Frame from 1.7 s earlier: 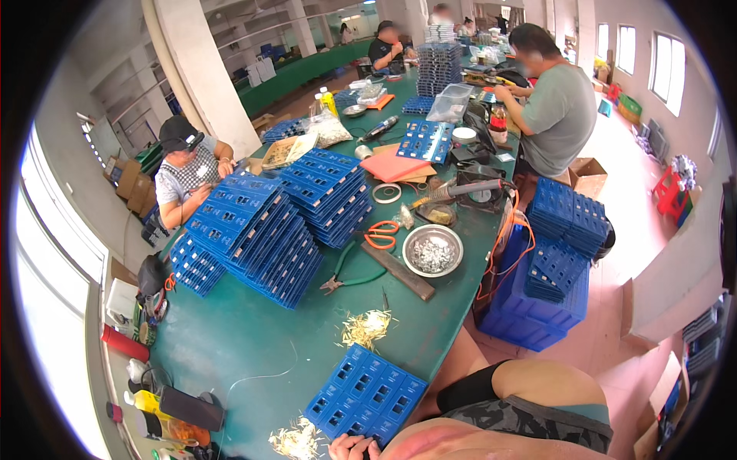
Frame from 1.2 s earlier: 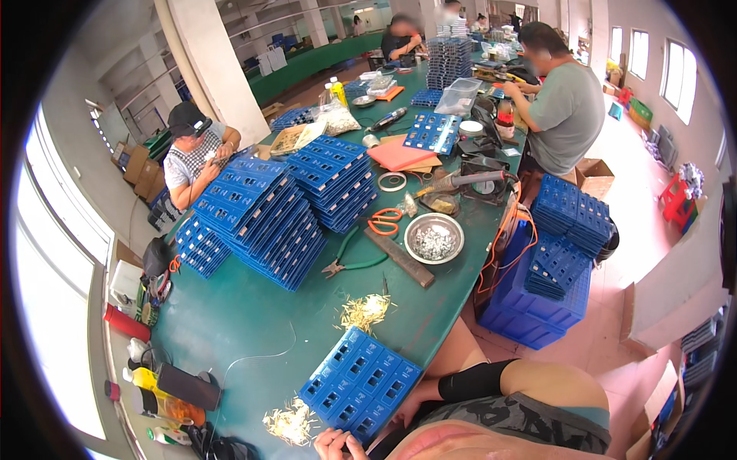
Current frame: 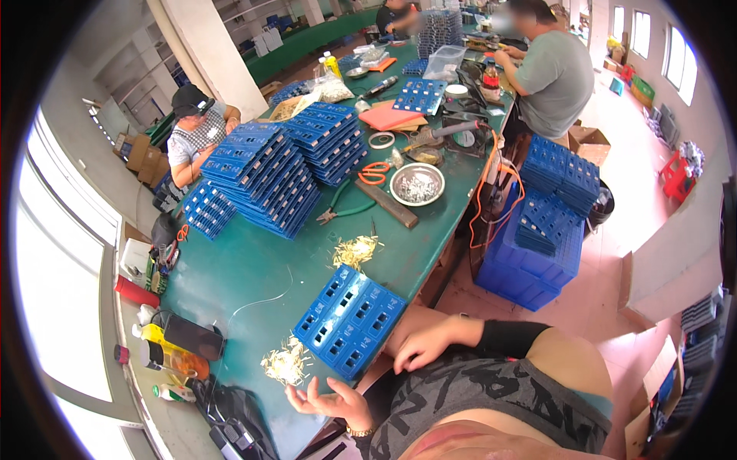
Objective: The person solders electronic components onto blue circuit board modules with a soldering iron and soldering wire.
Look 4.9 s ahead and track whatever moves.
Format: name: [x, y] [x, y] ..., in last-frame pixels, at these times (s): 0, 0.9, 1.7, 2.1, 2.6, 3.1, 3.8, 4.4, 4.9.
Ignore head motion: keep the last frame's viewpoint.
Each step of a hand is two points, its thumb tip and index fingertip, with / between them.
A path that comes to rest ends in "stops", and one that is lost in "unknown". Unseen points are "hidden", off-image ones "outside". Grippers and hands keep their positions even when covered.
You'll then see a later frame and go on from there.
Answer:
blue circuit board panel: [349, 322] [349, 322] [349, 322] [349, 322] [349, 322] [349, 322] [351, 336] [364, 336] [364, 336]
grey and red soldering iron: [442, 131] [446, 131] [450, 169] [402, 203] [332, 250] [336, 275] [339, 280] [350, 258] [348, 241]
thin solder wire: [263, 301] [263, 301] [242, 307] [232, 316] [245, 329] [240, 336] [240, 349] [240, 340] [238, 332]
left hand: [325, 383]/[312, 380] [314, 391]/[308, 386] [283, 315]/[279, 310] [264, 303]/[261, 304] [308, 287]/[305, 285] [315, 316]/[318, 305] [321, 322]/[307, 302] [333, 317]/[330, 308] [302, 330]/[299, 324]
right hand: [413, 369]/[403, 372] [433, 128]/[433, 130] [438, 175]/[440, 160] [391, 218]/[390, 200] [318, 276]/[307, 258] [331, 291]/[318, 281] [330, 300]/[321, 292] [337, 285]/[332, 275] [359, 261]/[347, 246]

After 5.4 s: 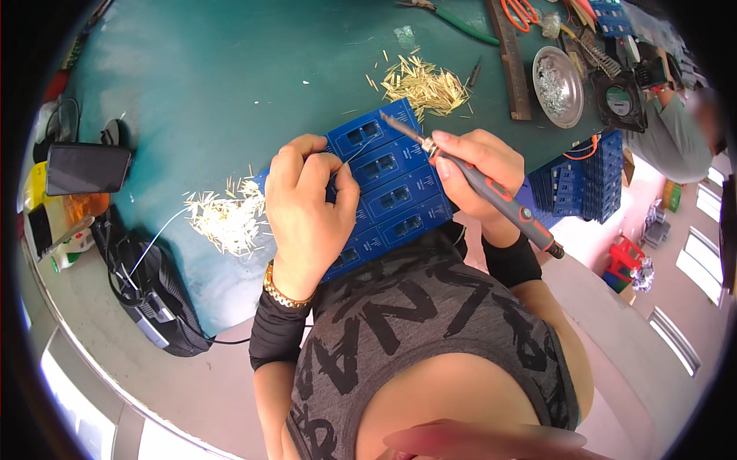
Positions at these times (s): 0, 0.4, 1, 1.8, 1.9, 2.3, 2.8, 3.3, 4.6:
grey and red soldering iron: [470, 175] [475, 174] [537, 140] [580, 174] [581, 174] [585, 163] [585, 159] [600, 176] [582, 148]
thin solder wire: [184, 209] [191, 194] [192, 197] [191, 257] [191, 257] hidden hidden hidden hidden
small silvery plastic-wrapped bundle: [552, 24] [552, 24] [552, 24] [552, 24] [547, 15] [583, 60] [552, 62] [570, 71] [570, 80]
left hand: [336, 170]/[333, 166] [335, 165]/[335, 163] [331, 174]/[330, 170] [545, 28]/[530, 4] [544, 25]/[524, 1] [562, 60]/[586, 44] [527, 63]/[563, 54] [565, 69]/[576, 64] [566, 87]/[591, 75]
right hand: [443, 158]/[434, 133] [446, 165]/[439, 146] [556, 130]/[533, 117] [573, 148]/[587, 143] [576, 151]/[587, 146] [584, 144]/[585, 136] [589, 141]/[587, 134] [583, 162]/[593, 156] [590, 140]/[583, 138]

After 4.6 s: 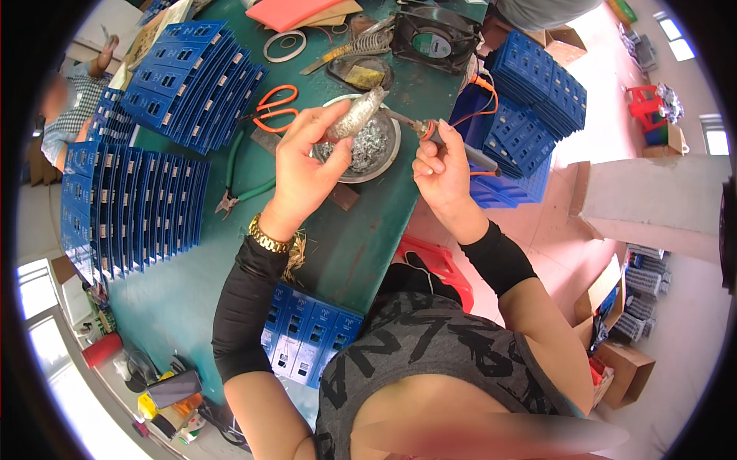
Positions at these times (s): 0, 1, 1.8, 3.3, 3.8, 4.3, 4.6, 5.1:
grey and red soldering iron: [443, 139] [462, 161] [348, 259] [318, 282] [321, 300] [322, 307] [324, 315] [327, 320]
thin solder wire: hidden hidden [274, 342] [215, 385] [219, 383] stops
small silvery plastic-wrapped bundle: [358, 114] [315, 91] stops
left hand: [346, 141]/[348, 102] [248, 196]/[242, 164] [286, 343]/[282, 345] [285, 331]/[280, 335] [289, 327]/[283, 332] stops
right hand: [444, 122]/[434, 130] [447, 153]/[448, 134] [324, 267]/[313, 257] [313, 290]/[292, 264] [312, 299]/[293, 296] [310, 302]/[293, 300] [311, 309]/[296, 306] [314, 314]/[300, 310]

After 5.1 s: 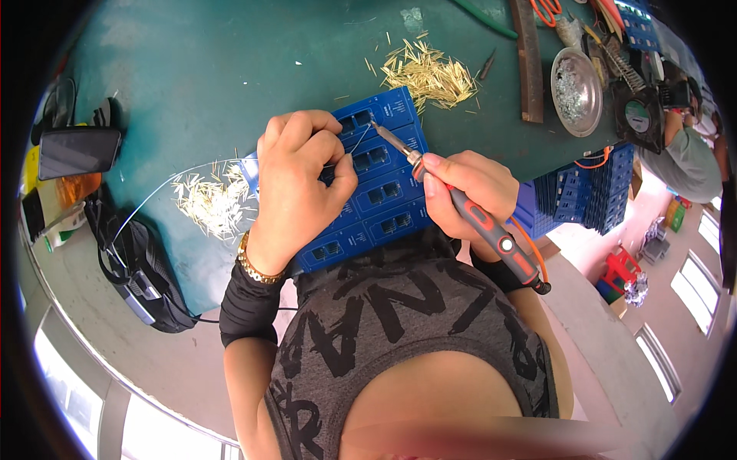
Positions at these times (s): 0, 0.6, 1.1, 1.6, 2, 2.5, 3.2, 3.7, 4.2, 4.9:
grey and red soldering iron: [453, 198] [443, 196] [424, 200] [436, 207] [445, 209] [466, 226] [460, 238] [448, 242] [432, 239] [427, 254]
thin solder wire: [196, 168] [199, 161] [200, 162] [201, 156] [202, 166] [169, 212] stops
left hand: [337, 161]/[335, 161] [328, 154]/[327, 156] [332, 152]/[331, 154] [327, 162]/[324, 166] [336, 163]/[333, 162] [362, 172]/[360, 172] [362, 178]/[357, 179] [355, 173]/[352, 176] [352, 166]/[350, 168] [341, 181]/[335, 184]
right hand: [426, 174]/[427, 157] [418, 169]/[414, 154] [402, 174]/[396, 159] [411, 182]/[402, 167] [425, 184]/[420, 168] [444, 203]/[444, 187] [443, 216]/[442, 204] [426, 218]/[426, 207] [406, 211]/[407, 198] [401, 227]/[401, 218]

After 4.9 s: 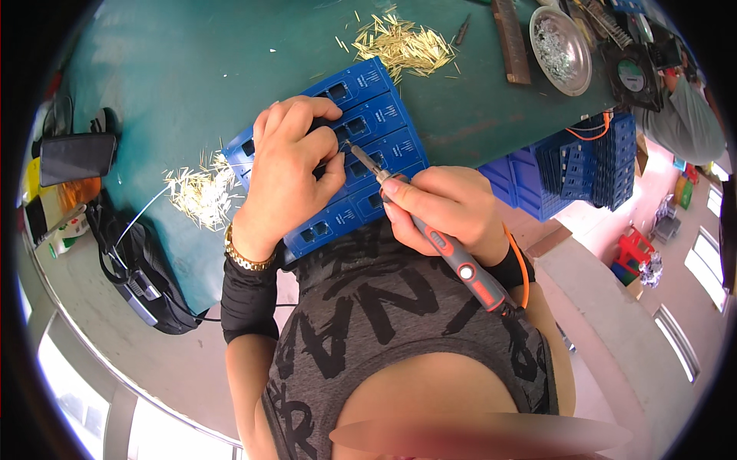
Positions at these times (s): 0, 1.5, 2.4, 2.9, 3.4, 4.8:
grey and red soldering iron: [421, 224] [403, 135] [422, 118] [419, 136] [437, 122] [427, 121]
thin solder wire: [157, 197] hidden hidden [314, 130] [323, 139] [324, 127]
left hand: [329, 158]/[321, 160] [311, 111]/[317, 107] [298, 119]/[307, 115] [292, 152]/[289, 142] [287, 137]/[288, 129] [301, 143]/[306, 137]
right hand: [392, 199]/[388, 186] [399, 90]/[394, 72] [393, 101]/[400, 82] [386, 131]/[390, 120] [402, 122]/[410, 108] [391, 121]/[397, 106]

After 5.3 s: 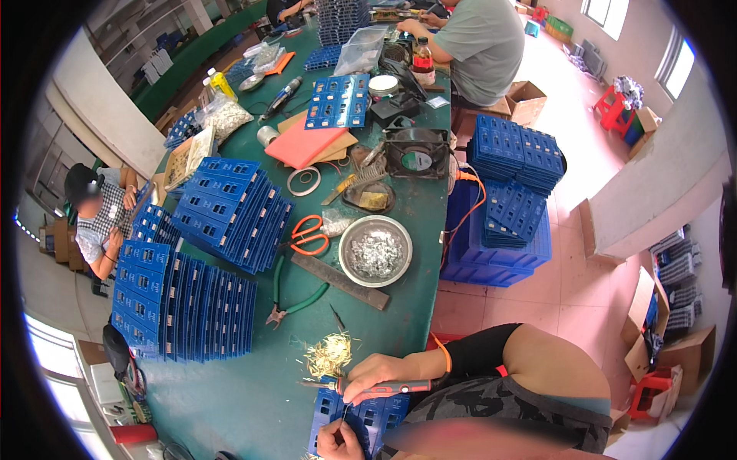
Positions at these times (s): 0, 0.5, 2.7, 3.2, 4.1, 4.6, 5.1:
grey and red soldering iron: [366, 386] [366, 389] [363, 432] [364, 435] [365, 444] stops
thin solder wire: [344, 412] [344, 413] outside stops
left hand: [337, 425]/[336, 422] [341, 424]/[336, 419] [336, 459]/outside [337, 456]/[336, 459] [341, 456]/[339, 459] [331, 457]/outside [333, 459]/outside
right hand: [356, 402]/[347, 402] [359, 403]/[346, 403] [350, 430]/[337, 430] [355, 431]/[337, 434] [358, 439]/[339, 443] [350, 443]/[329, 446] [353, 442]/[334, 445]

